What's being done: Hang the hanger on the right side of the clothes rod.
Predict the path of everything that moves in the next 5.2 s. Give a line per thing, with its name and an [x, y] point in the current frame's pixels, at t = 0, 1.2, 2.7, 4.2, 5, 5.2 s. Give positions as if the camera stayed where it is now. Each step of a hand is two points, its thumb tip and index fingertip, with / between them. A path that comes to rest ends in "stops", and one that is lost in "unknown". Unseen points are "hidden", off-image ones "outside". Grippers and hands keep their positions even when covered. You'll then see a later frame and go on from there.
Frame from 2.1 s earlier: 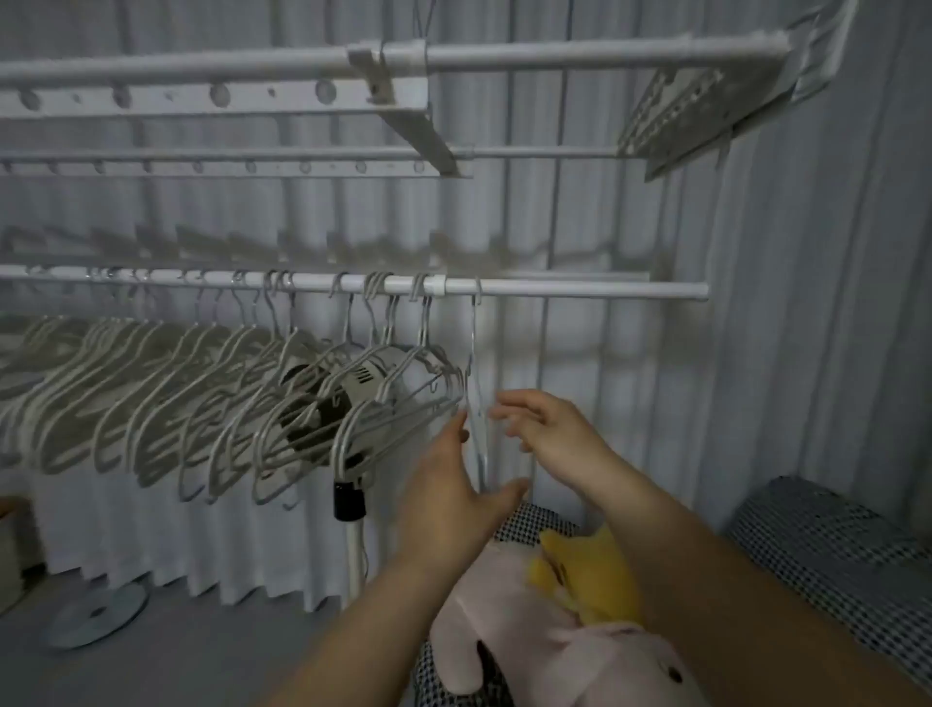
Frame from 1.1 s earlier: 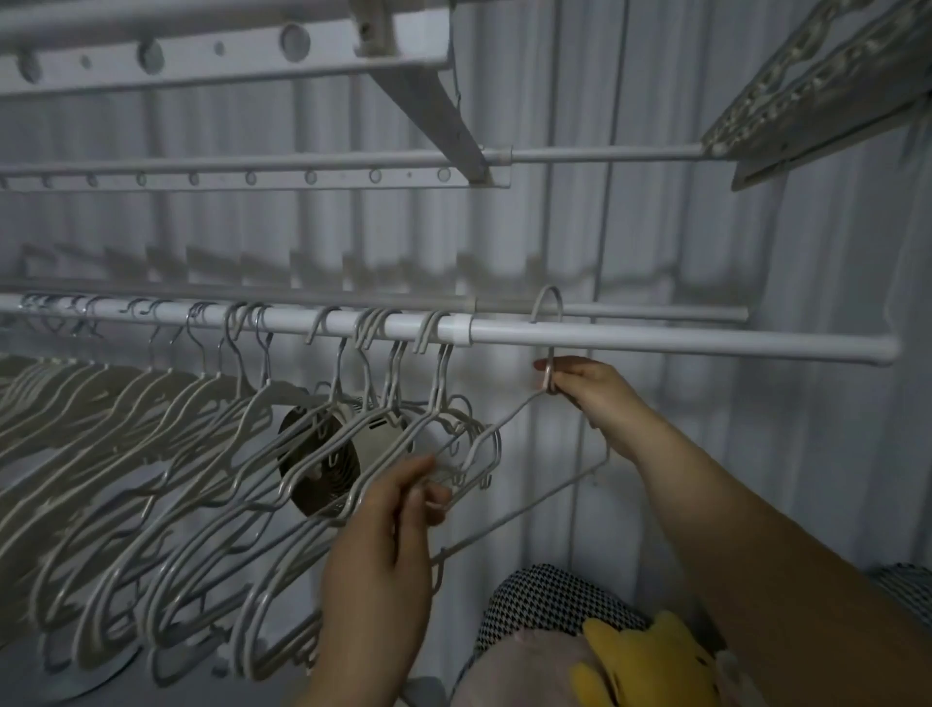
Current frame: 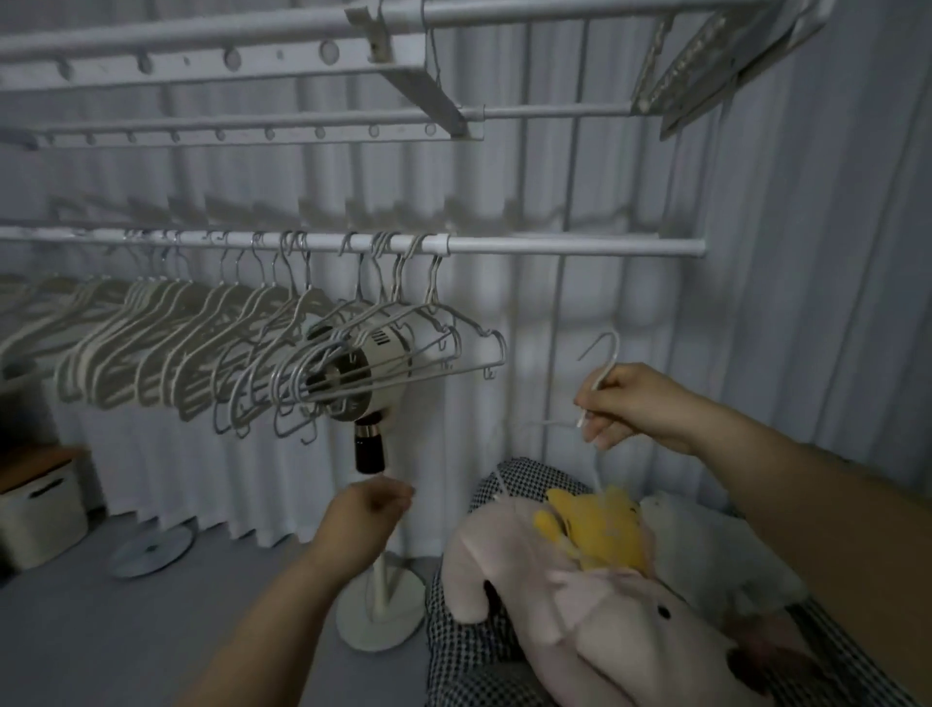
white wire hanger: [565, 466] [492, 363] [547, 343] [547, 368] stops
white wire hanger: [408, 353] [408, 353] [396, 344] [434, 327] [426, 427] [416, 455]
left hand: [398, 488]/[411, 483] [473, 364]/[491, 363] [373, 335]/[374, 327] [403, 311]/[399, 317] [364, 401]/[369, 397] [320, 432]/[335, 425]
right hand: [570, 397]/[572, 407] [554, 266]/[545, 261] [549, 276]/[537, 246] [562, 283]/[549, 244] [469, 307]/[460, 271] [431, 334]/[427, 340]

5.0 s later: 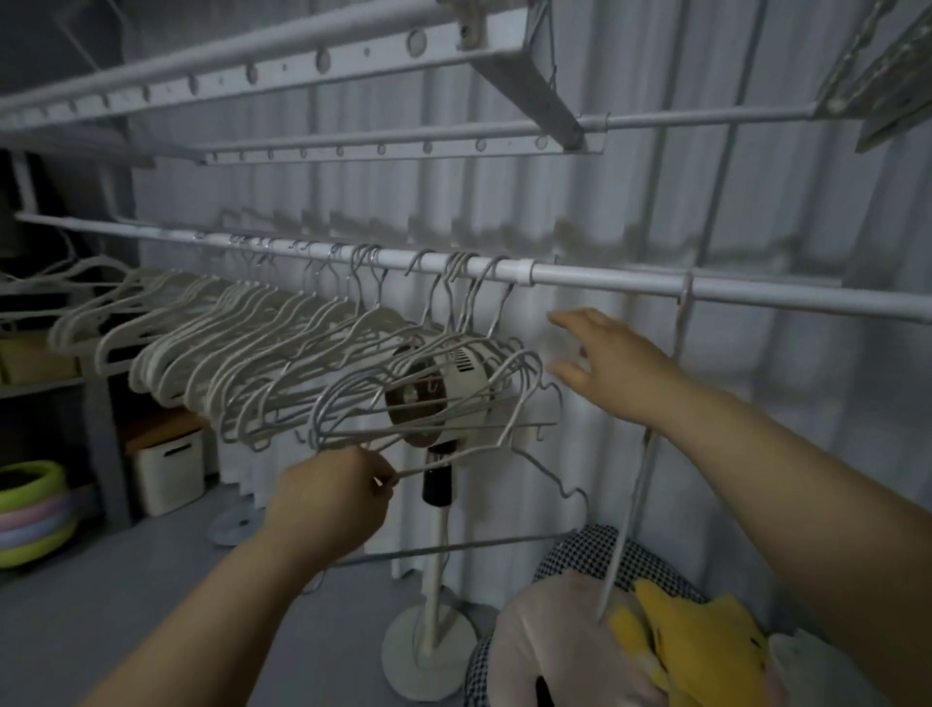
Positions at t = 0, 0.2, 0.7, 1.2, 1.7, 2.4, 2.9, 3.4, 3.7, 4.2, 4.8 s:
white wire hanger: [641, 474] [641, 474] [641, 474] [641, 474] [641, 474] [641, 474] [635, 448] stops
white wire hanger: [466, 503] [435, 550] outside outside [494, 511] [617, 459] [611, 445] [628, 447] stops
white wire hanger: hidden hidden hidden [462, 391] [462, 391] [462, 391] [462, 391] [467, 387] [479, 391] [510, 359] [526, 397]
left hand: [390, 459]/[401, 452] [321, 495]/[347, 486] [171, 620]/[205, 549] outside/[406, 675] [488, 477]/[503, 461] [617, 402]/[613, 405] [560, 349]/[560, 346] [429, 358]/[425, 352] [439, 367]/[434, 378] [476, 333]/[469, 346] [492, 352]/[486, 361]
right hand: [542, 358]/[538, 308] [482, 389]/[480, 393] [375, 452]/[375, 503] [479, 434]/[472, 472] [640, 356]/[650, 305] [683, 315]/[686, 258] [648, 300]/[662, 258] [646, 318]/[644, 293] [660, 318]/[667, 279] [675, 320]/[677, 272] [646, 317]/[643, 297]

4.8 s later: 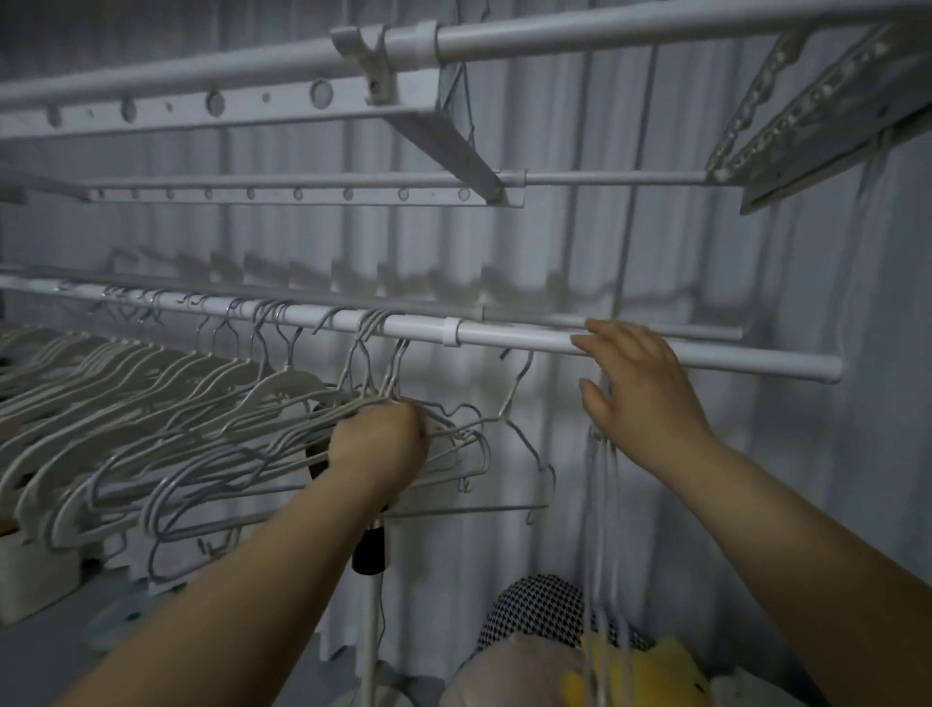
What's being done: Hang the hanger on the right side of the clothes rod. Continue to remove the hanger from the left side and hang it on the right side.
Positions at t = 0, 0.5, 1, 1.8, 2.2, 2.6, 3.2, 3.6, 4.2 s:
white wire hanger: [459, 466] [419, 593] outside outside [381, 664] [469, 524] [539, 518] [551, 529] [517, 537]
left hand: [418, 423]/[413, 432] [320, 549]/[332, 559] outside outside [365, 623]/[396, 634] [435, 502]/[456, 495] [530, 484]/[544, 475] [540, 491]/[551, 486] [373, 432]/[390, 424]
right hand: [579, 385]/[574, 360] [478, 436]/[472, 410] [203, 590]/[176, 601] [367, 515]/[373, 489] [488, 428]/[489, 393] [609, 355]/[619, 315] [626, 383]/[625, 342] [619, 377]/[619, 332] [535, 362]/[546, 332]

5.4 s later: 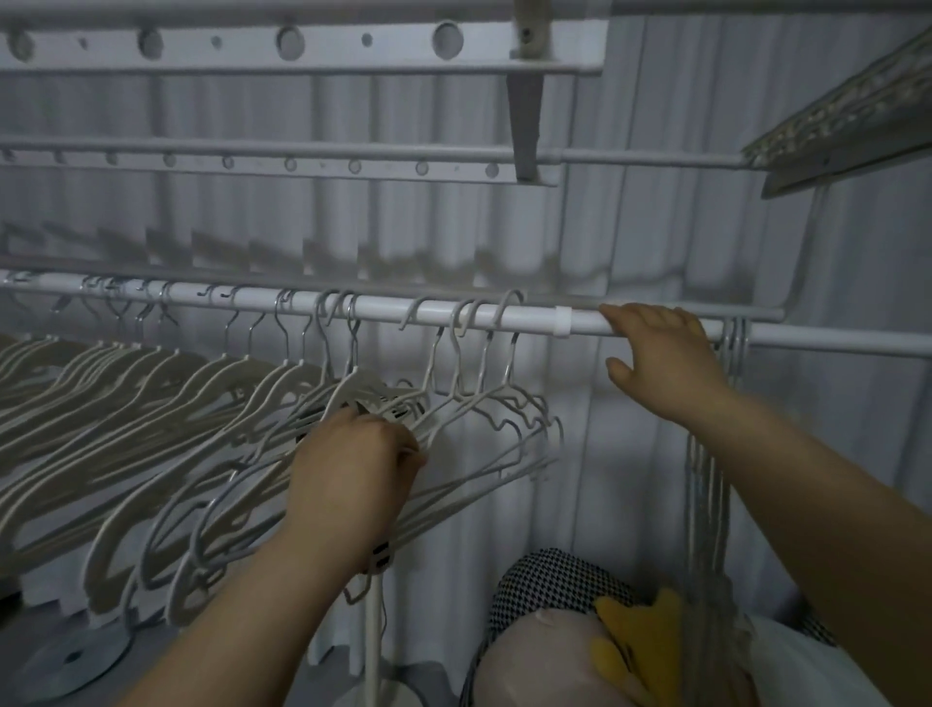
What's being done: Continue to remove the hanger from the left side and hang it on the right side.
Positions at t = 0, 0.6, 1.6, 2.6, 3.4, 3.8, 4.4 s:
white wire hanger: [444, 459] [533, 471] outside outside [584, 538] [636, 512] [670, 518]
left hand: [402, 478]/[398, 487] [500, 440]/[490, 445] outside outside [638, 507]/[622, 468] [694, 457]/[673, 429] [591, 431]/[560, 381]
right hand: [601, 353]/[597, 297] [646, 380]/[626, 348] [390, 542]/[410, 601] [575, 568]/[594, 652] [705, 365]/[709, 294] [720, 363]/[717, 301] [674, 353]/[674, 295]

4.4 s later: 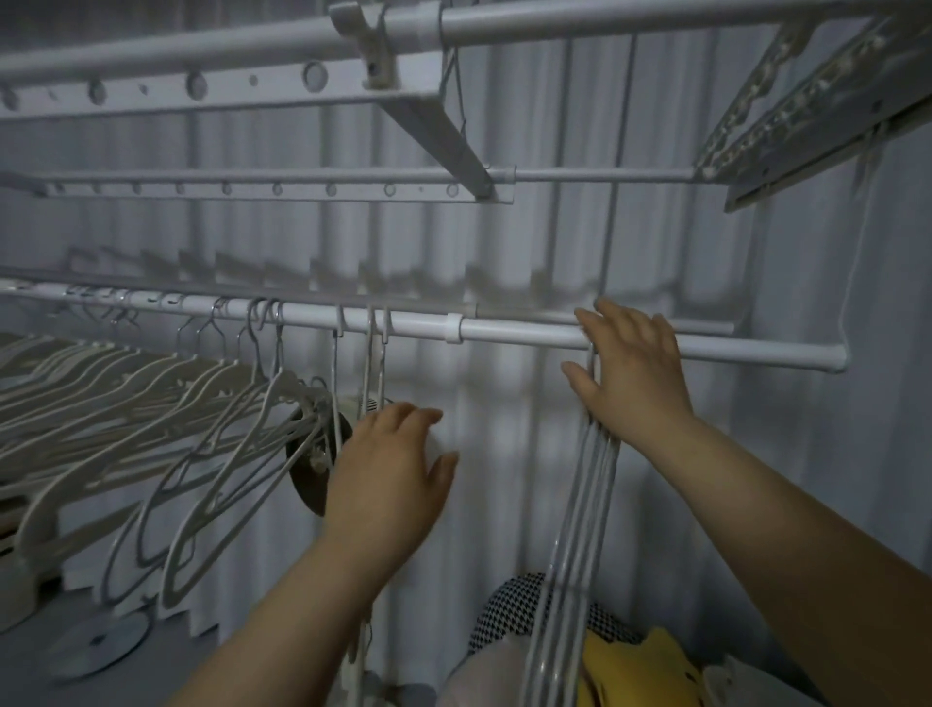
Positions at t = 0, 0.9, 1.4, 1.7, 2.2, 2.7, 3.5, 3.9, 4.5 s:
white wire hanger: [379, 459] [376, 471] [409, 431] [429, 460] [390, 583] outside outside outside [462, 523]
left hand: [452, 432]/[437, 384] [365, 472]/[342, 469] [370, 419]/[377, 440] [394, 451]/[394, 480] [269, 579]/[277, 595] outside outside outside [462, 488]/[474, 458]
right hand: [554, 360]/[571, 303] [576, 373]/[577, 337] [590, 376]/[591, 336] [558, 379]/[551, 341] [427, 429]/[425, 415] [154, 541]/[134, 570] [296, 523]/[262, 540] [407, 457]/[407, 436] [603, 384]/[611, 318]

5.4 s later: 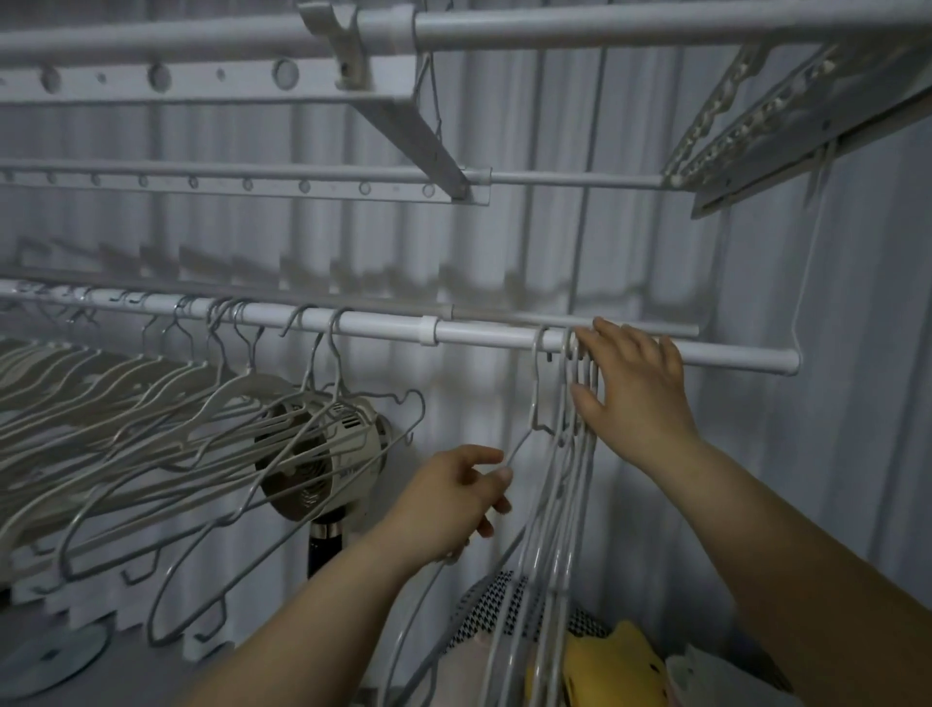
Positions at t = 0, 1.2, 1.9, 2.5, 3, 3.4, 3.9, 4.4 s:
white wire hanger: [488, 532] [533, 548] [533, 548] [533, 548] hidden hidden hidden hidden
white wire hanger: [303, 481] [312, 452] [367, 445] [455, 509] [442, 498] [496, 515] stops
white wire hanger: [262, 459] [262, 459] [262, 459] [262, 459] [262, 459] [270, 451] [322, 427] [247, 534]
left hand: [508, 459]/[505, 444] [255, 467]/[270, 477] [313, 453]/[333, 456] [399, 496]/[417, 484] [201, 441]/[196, 404] [206, 478]/[225, 475] [274, 428]/[289, 443] [129, 560]/[151, 561]
right hand: [568, 378]/[570, 322] [502, 363]/[513, 318] [525, 382]/[534, 341] [521, 370]/[523, 307] [421, 359]/[433, 308] [428, 364]/[429, 310] [447, 376]/[460, 343] [335, 403]/[334, 355]

